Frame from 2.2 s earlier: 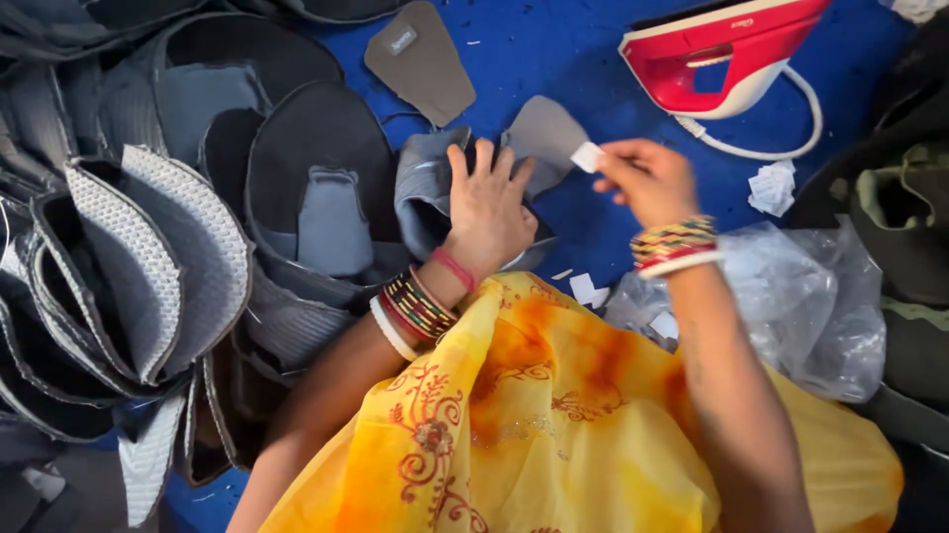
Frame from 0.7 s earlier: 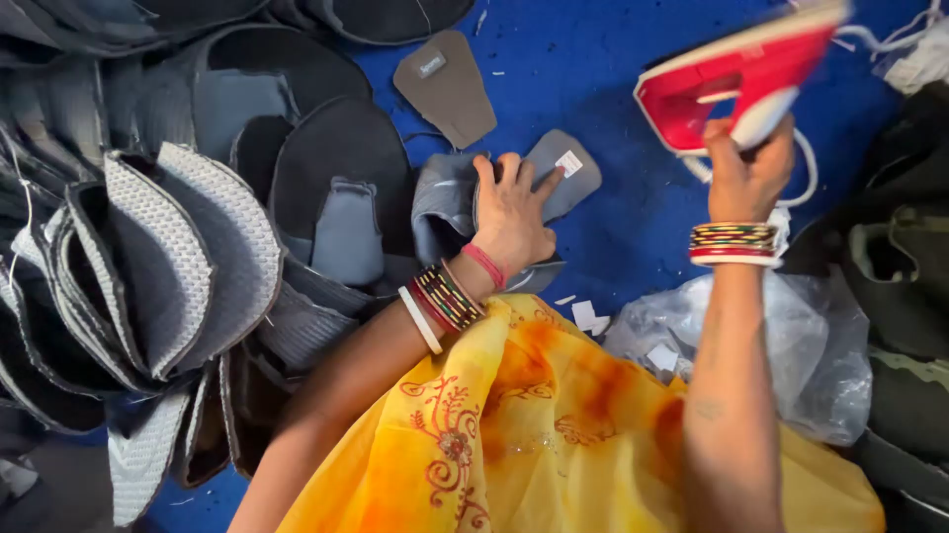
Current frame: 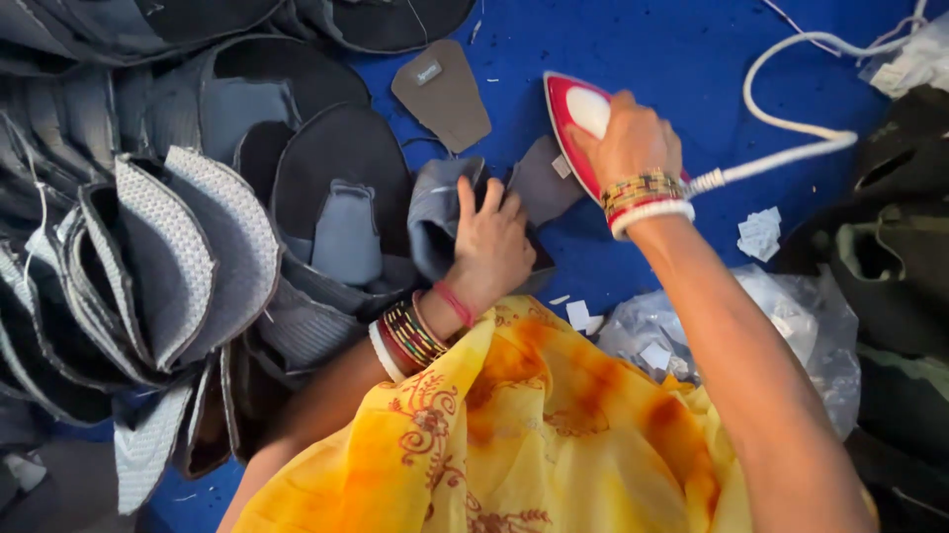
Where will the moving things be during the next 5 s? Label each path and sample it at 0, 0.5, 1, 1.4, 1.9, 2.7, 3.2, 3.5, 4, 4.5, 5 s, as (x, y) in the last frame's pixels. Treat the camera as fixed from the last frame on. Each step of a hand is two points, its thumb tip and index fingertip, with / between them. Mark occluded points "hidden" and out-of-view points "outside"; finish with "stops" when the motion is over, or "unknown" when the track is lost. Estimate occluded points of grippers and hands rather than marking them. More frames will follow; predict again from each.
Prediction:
red and white iron: (596, 136) (563, 155) (559, 162) (592, 46) (688, 103) (706, 94) stops
grey and black shoe upper: (474, 219) (478, 229) (475, 225) (472, 174) (283, 103) stops
grey and black shoe upper: (344, 215) (344, 215) (344, 215) (354, 216) (366, 219) (476, 228) (518, 232) stops
small white label: hidden hidden hidden hidden hidden hidden hidden hidden (606, 300) (584, 186) (579, 180)
left hand: (527, 248)/(514, 215) (529, 267)/(518, 190) (524, 263)/(475, 150) (418, 181)/(383, 103) (380, 153)/(298, 101) (501, 213)/(516, 160) (537, 245)/(553, 198) (535, 248)/(553, 198) (536, 244)/(553, 195) (534, 251)/(548, 200) (542, 246)/(566, 183)
right hand: (567, 132)/(613, 121) (538, 149)/(584, 142) (538, 153)/(583, 144) (618, 48)/(621, 51) (747, 135)/(709, 105) (497, 225)/(497, 197) (608, 282)/(612, 276) (606, 305)/(610, 294) (623, 289)/(617, 283) (591, 192)/(589, 186) (580, 185)/(592, 177)

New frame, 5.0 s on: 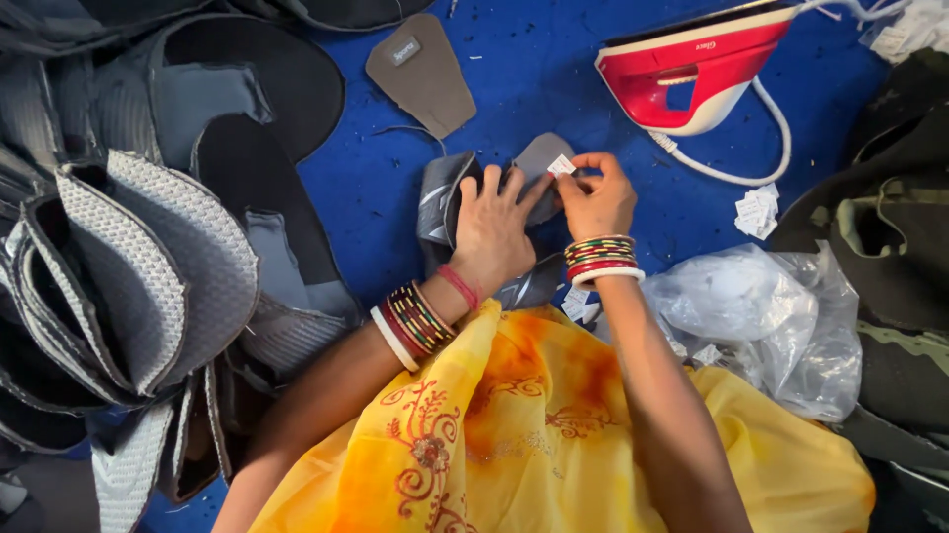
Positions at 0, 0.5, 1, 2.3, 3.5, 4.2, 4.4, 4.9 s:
red and white iron: (691, 74) (691, 74) (653, 104) (559, 175) (693, 145) (722, 137) stops
grey and black shoe upper: (492, 225) (491, 225) (487, 229) (489, 231) (243, 114) stops
grey and black shoe upper: (274, 244) (274, 244) (274, 244) (274, 244) hidden (421, 195) (412, 247) (461, 232)
left hand: (522, 239)/(546, 172) (522, 235)/(540, 169) (521, 239)/(541, 170) (507, 239)/(499, 214) (275, 200)/(221, 171) (433, 220)/(432, 111) (488, 232)/(477, 214) (529, 246)/(532, 211)
right hand: (561, 172)/(574, 164) (577, 171)/(604, 161) (639, 98)/(664, 100) (534, 167)/(576, 157) (748, 173)/(716, 133) (407, 274)/(441, 194) (435, 255)/(419, 210) (737, 237)/(744, 229)

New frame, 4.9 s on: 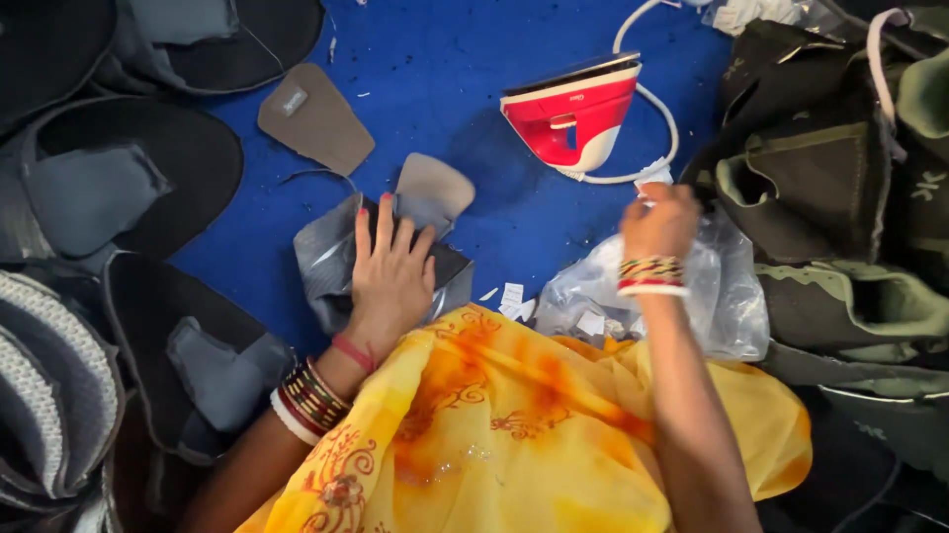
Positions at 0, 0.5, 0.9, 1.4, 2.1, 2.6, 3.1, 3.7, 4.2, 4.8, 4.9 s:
red and white iron: (572, 118) (572, 118) (572, 118) (572, 118) (572, 118) (572, 118) (508, 119) (435, 153) (423, 182) (436, 115) (478, 58)
grey and black shoe upper: (383, 259) (392, 264) (387, 264) (388, 263) (389, 266) (384, 264) (388, 266) (383, 263) (386, 270) (392, 285) (338, 245)
small white label: hidden hidden (661, 189) (655, 197) (389, 207) (377, 233) (377, 233) (377, 233) (377, 233) (377, 233) hidden
left hand: (434, 261)/(428, 227) (437, 259)/(432, 222) (430, 260)/(424, 218) (431, 263)/(424, 210) (433, 266)/(418, 204) (435, 263)/(415, 194) (438, 262)/(418, 197) (427, 270)/(402, 233) (422, 275)/(366, 216) (387, 260)/(326, 182) (294, 257)/(220, 185)
right hand: (631, 204)/(634, 195) (648, 182)/(669, 177) (665, 184)/(675, 186) (680, 189)/(684, 185) (442, 189)/(448, 181) (477, 194)/(498, 180) (506, 126)/(531, 114) (409, 158)/(450, 144) (402, 181)/(441, 169) (414, 113)/(461, 104) (478, 64)/(504, 72)

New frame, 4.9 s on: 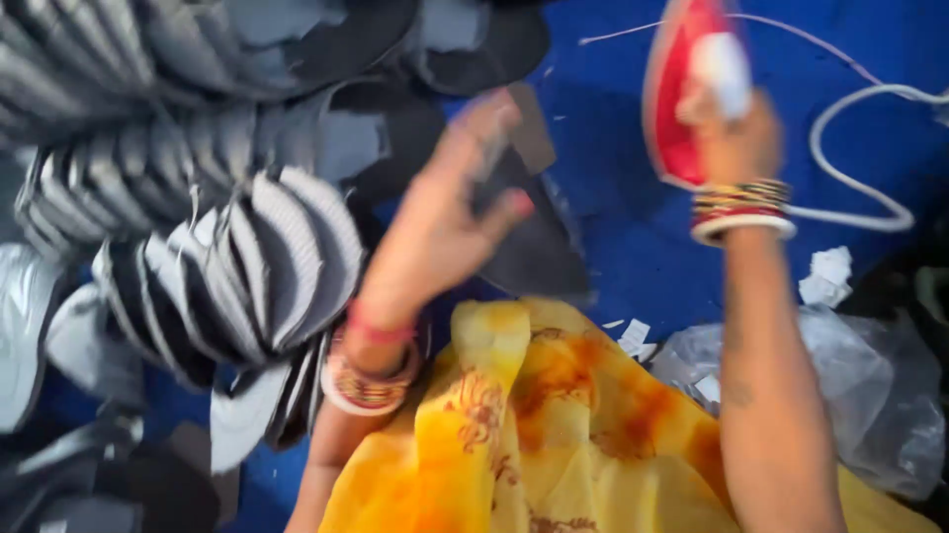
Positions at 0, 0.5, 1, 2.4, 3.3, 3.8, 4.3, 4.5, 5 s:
red and white iron: (697, 92) (784, 201) (806, 197) stops
grey and black shoe upper: (519, 222) (366, 146) stops
grey and black shoe upper: hidden hidden (468, 215) (565, 255) (555, 256) stops
small white label: hidden hidden hidden hidden (757, 331) (626, 220) (622, 209) stops
left hand: (504, 213)/(479, 139) (415, 210)/(368, 162) (439, 179)/(430, 151) (581, 251)/(580, 229) (578, 255)/(593, 224) (576, 253)/(593, 220) (576, 252)/(595, 218) stops
right hand: (696, 97)/(715, 111) (834, 241)/(785, 218) (765, 283)/(752, 280) (741, 409)/(745, 393) (763, 336)/(752, 325) (635, 215)/(633, 207) (635, 212)/(634, 207) (636, 212)/(632, 208) (624, 205)/(623, 197)

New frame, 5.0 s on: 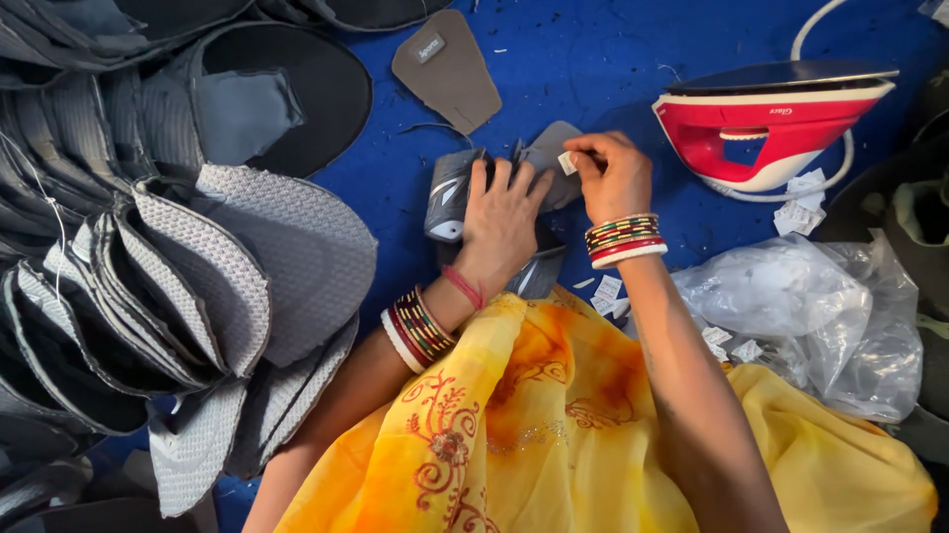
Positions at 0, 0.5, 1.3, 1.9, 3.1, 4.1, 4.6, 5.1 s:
red and white iron: (768, 127) (768, 127) (651, 142) (577, 139) (609, 29) (718, 84) stops
grey and black shoe upper: (497, 215) (499, 219) (500, 217) (484, 232) (486, 219) (272, 110) stops
grey and black shoe upper: (294, 259) (294, 259) (294, 259) (294, 259) (294, 259) (323, 222) (284, 277) (425, 151)
left hand: (527, 214)/(549, 167) (530, 220)/(559, 161) (532, 222)/(562, 171) (520, 262)/(507, 191) (521, 265)/(474, 162) (224, 416)/outside (160, 361)/(141, 305) (407, 139)/(367, 49)
right hand: (574, 154)/(572, 144) (575, 152)/(579, 146) (638, 134)/(682, 139) (548, 139)/(592, 128) (626, 13)/(631, 32) (357, 297)/(312, 237) (285, 274)/(288, 238) (489, 117)/(509, 68)

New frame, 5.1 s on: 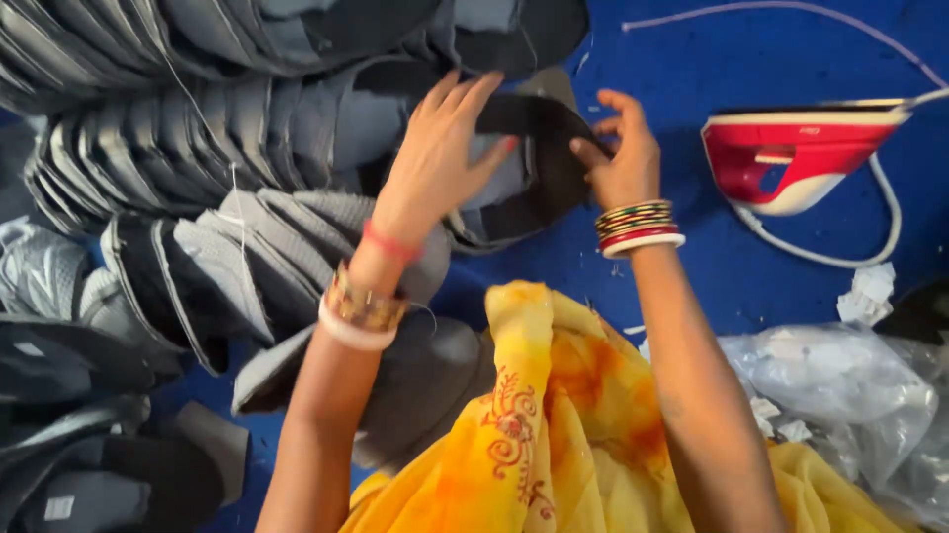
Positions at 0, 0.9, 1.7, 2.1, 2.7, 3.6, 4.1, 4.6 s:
red and white iron: (793, 155) (793, 155) (793, 155) (793, 155) (793, 155) (793, 155) (743, 196) (706, 189)
grey and black shoe upper: (512, 170) (488, 172) stops
grey and black shoe upper: hidden (610, 254) (615, 249) (606, 250) (599, 248) (590, 246) (581, 247) (590, 253)
small white label: hidden hidden hidden (690, 340) (694, 261) (672, 218) stops
left hand: (505, 153)/(492, 74) (632, 254)/(636, 227) (626, 282)/(654, 251) (625, 279)/(647, 245) (623, 276)/(643, 231) (634, 276)/(667, 216) (630, 281)/(661, 219) (613, 288)/(625, 239)
right hand: (575, 150)/(601, 111) (540, 297)/(554, 239) (685, 344)/(677, 326) (697, 334)/(697, 329) (694, 264)/(691, 245) (743, 215)/(793, 216) (731, 170)/(783, 183) (686, 181)/(734, 185)

